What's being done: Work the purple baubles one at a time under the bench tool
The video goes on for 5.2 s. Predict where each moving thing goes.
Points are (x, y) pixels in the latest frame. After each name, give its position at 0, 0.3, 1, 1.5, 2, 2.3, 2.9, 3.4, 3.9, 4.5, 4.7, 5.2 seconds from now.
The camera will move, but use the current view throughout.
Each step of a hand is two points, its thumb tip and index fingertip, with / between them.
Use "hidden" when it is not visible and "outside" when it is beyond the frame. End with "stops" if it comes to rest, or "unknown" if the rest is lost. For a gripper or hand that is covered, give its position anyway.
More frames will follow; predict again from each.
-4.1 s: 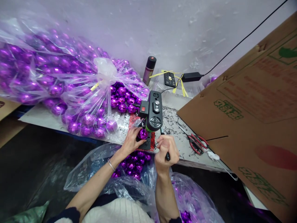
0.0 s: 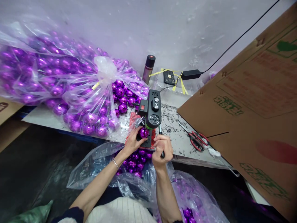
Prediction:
black drill press lever: (162, 153) (162, 154) (158, 155) (155, 153) (167, 150) (163, 152) (164, 153) (164, 152) (165, 153) (158, 155) stops
purple bauble: (144, 133) (144, 133) (145, 133) (145, 133) (140, 143) hidden hidden hidden hidden hidden hidden hidden
purple bauble: (123, 108) (123, 108) (123, 108) (123, 108) (123, 108) (123, 108) (121, 118) (141, 132) (143, 132) stops
left hand: (146, 138)/(143, 127) (146, 138)/(143, 127) (147, 139)/(143, 127) (146, 138)/(143, 127) (142, 149)/(140, 136) (126, 120)/(125, 112) (123, 120)/(121, 112) (143, 137)/(141, 128) (145, 137)/(144, 127) (147, 139)/(144, 128) stops
right hand: (160, 142)/(153, 147) (159, 143)/(152, 147) (158, 146)/(150, 148) (157, 147)/(149, 149) (165, 137)/(156, 145) (161, 141)/(153, 149) (162, 140)/(154, 147) (162, 140)/(153, 147) (161, 141)/(154, 147) (159, 145)/(151, 149) (159, 146)/(150, 149) (159, 148)/(151, 149)

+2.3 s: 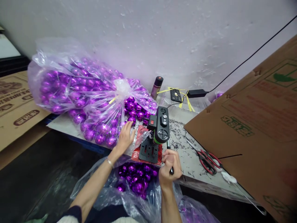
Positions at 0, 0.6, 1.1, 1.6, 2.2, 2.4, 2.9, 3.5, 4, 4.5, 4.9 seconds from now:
black drill press lever: (171, 169) (173, 169) (173, 169) (173, 170) (167, 171) (167, 171) (166, 171) (176, 168) (171, 170) (176, 166) (177, 167)
purple bauble: (132, 121) (130, 130) (148, 146) (150, 146) (151, 147) (151, 147) (152, 147) (148, 156) hidden hidden hidden
purple bauble: hidden (132, 121) (132, 121) (132, 121) (132, 121) (132, 121) (132, 121) (132, 121) (132, 122) (141, 139) (150, 145)
left hand: (135, 132)/(134, 124) (132, 132)/(131, 124) (150, 151)/(149, 141) (152, 151)/(151, 141) (154, 154)/(151, 141) (154, 154)/(151, 142) (154, 154)/(151, 141) (150, 169)/(147, 149) (135, 116)/(130, 120) (143, 144)/(140, 133) (151, 151)/(149, 139)
right hand: (170, 156)/(162, 164) (170, 155)/(162, 163) (170, 156)/(162, 162) (170, 157)/(162, 163) (167, 161)/(159, 164) (167, 163)/(158, 164) (167, 164)/(158, 164) (173, 153)/(165, 161) (169, 157)/(161, 164) (174, 152)/(165, 160) (174, 151)/(165, 160)

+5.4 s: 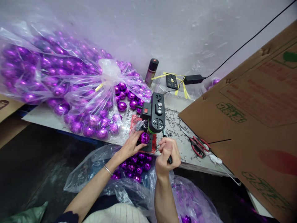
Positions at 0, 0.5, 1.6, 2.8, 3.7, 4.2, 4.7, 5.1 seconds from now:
black drill press lever: (169, 158) (169, 159) (160, 161) (166, 159) (168, 159) (166, 160) (160, 160) (157, 160)
purple bauble: (122, 107) (122, 107) (122, 107) (120, 104) (144, 137) (145, 134) (145, 135) (142, 137)
left hand: (146, 143)/(145, 131) (146, 144)/(145, 131) (148, 143)/(146, 130) (125, 108)/(128, 103) (145, 144)/(144, 132) (148, 141)/(146, 130) stops
right hand: (167, 144)/(158, 152) (167, 145)/(157, 152) (161, 153)/(152, 154) (165, 146)/(156, 153) (166, 145)/(157, 153) (165, 147)/(156, 153) (161, 153)/(152, 154) (160, 152)/(151, 155)

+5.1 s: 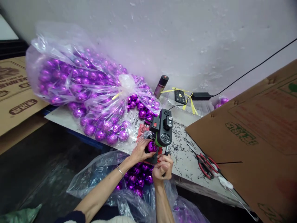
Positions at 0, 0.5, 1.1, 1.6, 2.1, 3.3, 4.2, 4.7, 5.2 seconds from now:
black drill press lever: (164, 172) (175, 172) (174, 172) (180, 170) (178, 170) (162, 170) (177, 172) (177, 172) (174, 171)
purple bauble: (152, 147) (144, 164) hidden hidden hidden hidden hidden hidden hidden
purple bauble: (142, 115) (142, 115) (142, 123) (147, 144) (151, 147) (151, 146) (135, 162) hidden hidden
purple bauble: hidden hidden hidden (143, 112) (143, 112) (143, 112) (143, 112) (143, 112) (139, 121)
left hand: (155, 152)/(153, 140) (143, 138)/(144, 131) (146, 126)/(143, 119) (150, 150)/(145, 138) (152, 154)/(152, 141) (154, 153)/(152, 141) (138, 170)/(136, 153) (137, 130)/(142, 126) unknown
right hand: (167, 164)/(158, 166) (175, 158)/(165, 165) (173, 159)/(164, 165) (177, 155)/(167, 162) (176, 155)/(167, 163) (165, 165)/(156, 166) (178, 156)/(166, 164) (176, 157)/(166, 166) (174, 158)/(165, 166)

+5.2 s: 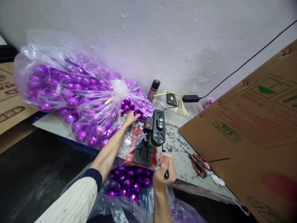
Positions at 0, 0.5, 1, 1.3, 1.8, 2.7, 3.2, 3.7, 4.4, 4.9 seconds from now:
black drill press lever: (166, 173) (168, 171) (170, 170) (169, 171) (164, 174) (160, 175) (167, 175) (163, 176) (171, 170) (170, 171)
purple bauble: (132, 125) (128, 136) (144, 149) (145, 150) (146, 149) (146, 149) (146, 162) hidden hidden hidden
purple bauble: hidden hidden (143, 117) (143, 117) (143, 117) (143, 117) (143, 117) (143, 116) (126, 137) (143, 150)
right hand: (165, 159)/(157, 168) (168, 157)/(159, 165) (168, 155)/(159, 164) (167, 156)/(159, 165) (163, 162)/(155, 167) (161, 167)/(152, 169) (164, 161)/(157, 168) (162, 164)/(155, 170) (168, 154)/(160, 164) (168, 155)/(160, 165)

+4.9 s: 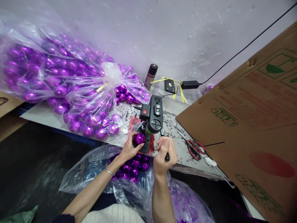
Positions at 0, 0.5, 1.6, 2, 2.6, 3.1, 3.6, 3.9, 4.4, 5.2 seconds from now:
black drill press lever: (167, 156) (166, 157) (165, 158) (157, 160) (158, 161) (157, 160) (162, 159) (162, 160) stops
purple bauble: (140, 138) (144, 138) (144, 137) (143, 138) (143, 137) (144, 138) (143, 138) (135, 156) hidden hidden
left hand: (142, 143)/(137, 133) (145, 144)/(144, 132) (146, 143)/(144, 131) (146, 144)/(144, 132) (145, 144)/(143, 132) (146, 143)/(144, 132) (145, 143)/(144, 131) (136, 158)/(135, 141) (133, 102)/(133, 95) unknown
right hand: (165, 142)/(156, 151) (164, 143)/(155, 151) (163, 144)/(155, 152) (159, 150)/(150, 154) (158, 152)/(150, 155) (158, 152)/(150, 155) (162, 147)/(154, 153) (162, 146)/(154, 154) (160, 148)/(152, 156) (160, 148)/(151, 154)

